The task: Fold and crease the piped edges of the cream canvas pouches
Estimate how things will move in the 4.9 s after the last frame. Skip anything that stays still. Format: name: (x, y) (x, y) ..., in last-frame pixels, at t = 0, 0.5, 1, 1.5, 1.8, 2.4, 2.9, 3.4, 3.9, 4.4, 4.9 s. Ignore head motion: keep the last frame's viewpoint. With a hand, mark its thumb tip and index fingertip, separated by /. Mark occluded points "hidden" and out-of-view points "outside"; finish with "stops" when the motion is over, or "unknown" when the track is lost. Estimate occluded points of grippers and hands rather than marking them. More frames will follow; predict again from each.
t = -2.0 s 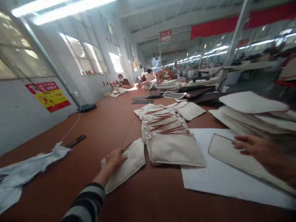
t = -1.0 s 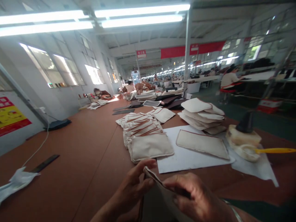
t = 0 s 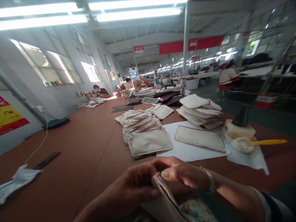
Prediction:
cream canvas pouch with brown trim: (166, 200) (165, 188) (168, 204) (169, 204) (170, 208) (175, 214) (176, 212) (176, 216) (177, 218) (179, 214) outside
left hand: (163, 194)/(162, 190) (156, 171)/(156, 171) (167, 197)/(163, 191) (168, 187)/(166, 194) (167, 191)/(164, 200) (175, 197)/(169, 202) (177, 212)/(173, 210) (167, 204)/(169, 203) (174, 207)/(176, 209) outside/(159, 203) (163, 186)/(161, 194)
right hand: (162, 173)/(152, 173) (162, 165)/(166, 168) (169, 184)/(173, 187) (168, 189)/(172, 186) (173, 188)/(173, 190) (186, 189)/(177, 187) (180, 202)/(187, 204) (187, 198)/(182, 201) (186, 202)/(187, 203) (190, 202)/(197, 206) (158, 207)/(142, 170)

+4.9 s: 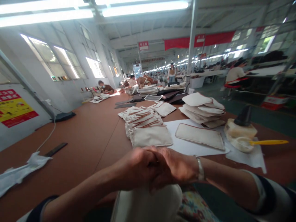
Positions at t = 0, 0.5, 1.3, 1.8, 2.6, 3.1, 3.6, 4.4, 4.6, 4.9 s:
cream canvas pouch with brown trim: (148, 200) (150, 175) (165, 186) (168, 189) (173, 194) (172, 192) (170, 196) (180, 199) (182, 201) (180, 201)
left hand: (160, 172)/(158, 178) (137, 175)/(141, 168) (169, 181)/(162, 178) (170, 180)/(161, 178) (172, 173)/(169, 183) (169, 174)/(165, 181) (167, 183)/(166, 183) (171, 188)/(163, 193) (171, 189)/(163, 194) (173, 190)/(164, 195)
right hand: (155, 188)/(142, 158) (166, 156)/(166, 156) (165, 175)/(169, 173) (167, 174)/(169, 173) (172, 182)/(170, 169) (172, 174)/(169, 173) (174, 183)/(177, 187) (179, 177)/(192, 184) (183, 186)/(188, 192) (186, 199)/(185, 196)

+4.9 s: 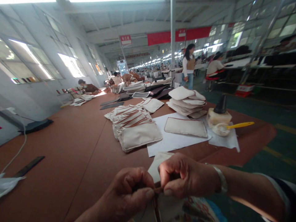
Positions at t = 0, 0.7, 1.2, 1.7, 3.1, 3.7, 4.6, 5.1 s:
cream canvas pouch with brown trim: (163, 200) (163, 196) (159, 197) (155, 194) (159, 197) (160, 197) (159, 201) (146, 161)
left hand: (155, 191)/(149, 196) (153, 184)/(147, 189) (155, 188)/(150, 190) (152, 184)/(149, 188) (142, 184)/(150, 183) (141, 186)/(149, 179) (155, 186)/(155, 193) unknown
right hand: (167, 198)/(169, 193) (157, 157)/(162, 179) (167, 183)/(161, 184) (160, 180)/(158, 183) (166, 180)/(162, 182) (162, 181)/(159, 182) (166, 185)/(164, 187) (153, 169)/(146, 151)

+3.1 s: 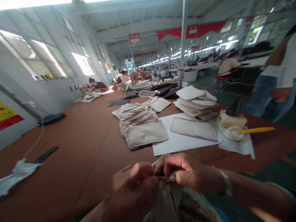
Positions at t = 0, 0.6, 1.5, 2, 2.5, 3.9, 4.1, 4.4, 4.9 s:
cream canvas pouch with brown trim: (164, 197) (165, 198) (164, 201) (151, 161) hidden (179, 92) stops
stack of cream canvas pouches: (147, 133) (147, 133) (147, 133) (147, 133) (147, 133) (83, 156) (80, 166) stops
small bunch of cream canvas pouches: hidden hidden hidden hidden hidden (113, 134) (116, 133) (102, 117) (91, 92)
left hand: (150, 183)/(158, 183) (149, 185)/(157, 179) (163, 186)/(163, 194) unknown
right hand: (175, 182)/(171, 183) (171, 182)/(167, 183) (175, 187)/(173, 188) (162, 169)/(154, 150) unknown

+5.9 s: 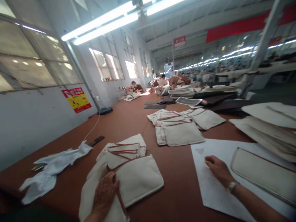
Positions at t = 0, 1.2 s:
small bunch of cream canvas pouches: (138, 179) (143, 132)
left hand: (117, 182)/(117, 176) (161, 115)/(161, 114)
right hand: (207, 160)/(205, 160) (188, 127)/(191, 125)

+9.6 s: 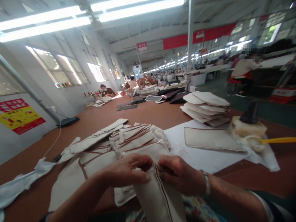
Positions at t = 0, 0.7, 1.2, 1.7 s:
cream canvas pouch with brown trim: (158, 194) (158, 188) (163, 191) (164, 198)
left hand: (148, 179)/(153, 174) (154, 175)/(156, 180) (154, 172)/(152, 179) (158, 168)/(160, 182)
right hand: (160, 174)/(160, 174) (156, 165)/(159, 169) (159, 171)/(158, 169) (166, 180)/(163, 181)

